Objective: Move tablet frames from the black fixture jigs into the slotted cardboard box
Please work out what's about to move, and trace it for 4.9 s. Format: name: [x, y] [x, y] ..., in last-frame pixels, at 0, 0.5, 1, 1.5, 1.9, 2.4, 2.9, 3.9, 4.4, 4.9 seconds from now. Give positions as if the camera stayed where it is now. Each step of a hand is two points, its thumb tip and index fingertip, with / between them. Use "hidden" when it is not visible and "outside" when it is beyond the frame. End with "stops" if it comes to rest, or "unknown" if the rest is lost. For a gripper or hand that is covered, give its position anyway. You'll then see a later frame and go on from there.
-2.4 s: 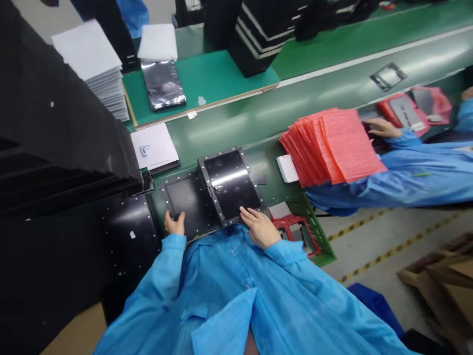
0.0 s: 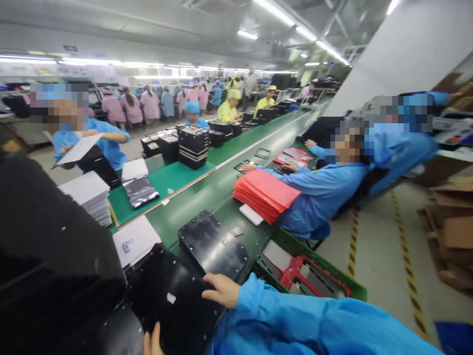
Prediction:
black jig lid with white sticker: [174, 301] [209, 245] [202, 264] [213, 260] [211, 254] [206, 255] [182, 284] [176, 296] [173, 301] [173, 301]
black jig base: [176, 306] [232, 226] [222, 240] [231, 225] [231, 225] [231, 225] [227, 228] [189, 250] [189, 250] hidden
flat metal pry tool: [236, 232] [236, 232] [235, 224] [226, 229] [228, 231] [229, 233] [239, 228] hidden hidden hidden
tablet screen assembly with silver back: hidden hidden hidden hidden hidden hidden [213, 246] [176, 292] hidden hidden
right hand: [201, 297]/[201, 291] [234, 246]/[227, 233] [233, 230]/[230, 222] [234, 232]/[226, 229] [233, 233]/[226, 232] [234, 233]/[227, 233] [229, 244]/[220, 229] unknown

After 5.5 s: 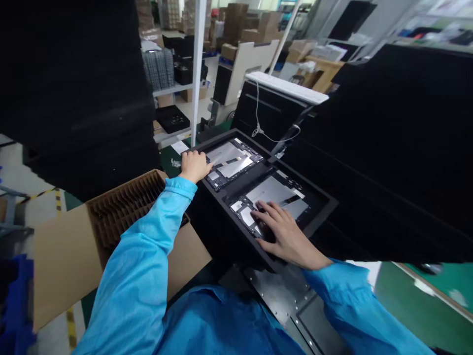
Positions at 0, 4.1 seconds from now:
left hand: [213, 164]/[202, 159] [66, 210]/[62, 217]
right hand: [259, 237]/[251, 214] [161, 187]/[163, 183]

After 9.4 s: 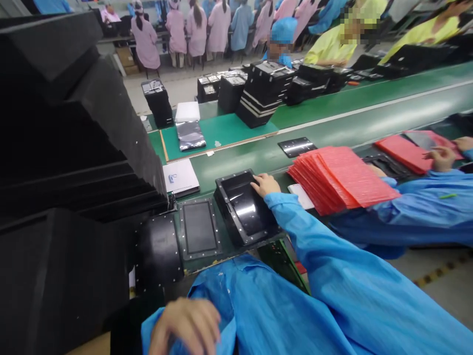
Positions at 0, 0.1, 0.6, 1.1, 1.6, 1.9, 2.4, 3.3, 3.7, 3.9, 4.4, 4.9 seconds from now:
black jig lid with white sticker: [199, 228] [199, 228] [199, 228] [199, 228] [199, 228] [199, 228] [200, 227] [258, 213] [257, 208] [255, 209] [254, 207] hidden
black jig base: [247, 206] [247, 206] [248, 213] [246, 210] [254, 208] [254, 208] [254, 208] [254, 208] [255, 211] [256, 213] [253, 210] hidden
plain black jig lid: [157, 251] [157, 251] [157, 251] [157, 251] [157, 251] [157, 251] [157, 251] [157, 251] [157, 251] [157, 251] [169, 251] [244, 212]
black jig base: hidden hidden hidden hidden hidden hidden hidden hidden hidden hidden [170, 255] [245, 216]
left hand: [176, 344]/[215, 312] [211, 273]/[224, 250] [238, 216]/[223, 205] [225, 185]/[219, 182] [270, 245]/[273, 243] [268, 245]/[269, 239] [200, 236]/[190, 229] [293, 238]/[278, 221] [286, 245]/[274, 230] [253, 246]/[246, 231] [157, 263]/[145, 265] [214, 213]/[212, 207]
right hand: [251, 184]/[252, 181] [260, 197]/[258, 191] [269, 215]/[264, 200] [249, 178]/[244, 176] [248, 185]/[241, 186] [245, 191]/[237, 189] [249, 225]/[263, 238] [276, 199]/[261, 208] [279, 191]/[270, 187] [268, 199]/[265, 190] [181, 247]/[182, 244] [260, 211]/[258, 208]

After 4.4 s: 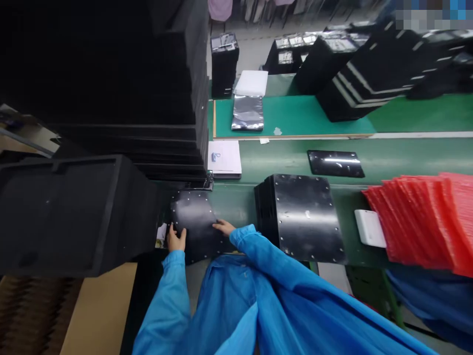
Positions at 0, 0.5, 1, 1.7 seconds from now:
plain black jig lid: [196, 224] [297, 219] [303, 219] [306, 217]
black jig base: [196, 228] [296, 224] [304, 222] [309, 221]
left hand: [184, 230]/[172, 226] [258, 207]/[256, 200] [278, 171]/[280, 176] [285, 200]/[273, 198]
right hand: [209, 225]/[209, 222] [321, 226]/[315, 220] [331, 181]/[306, 181] [347, 220]/[337, 215]

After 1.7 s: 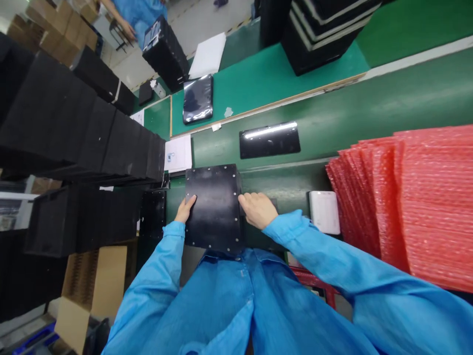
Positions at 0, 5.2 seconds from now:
left hand: [196, 195]/[194, 193] [81, 225]/[69, 223]
right hand: [248, 208]/[243, 203] [241, 163]/[238, 162]

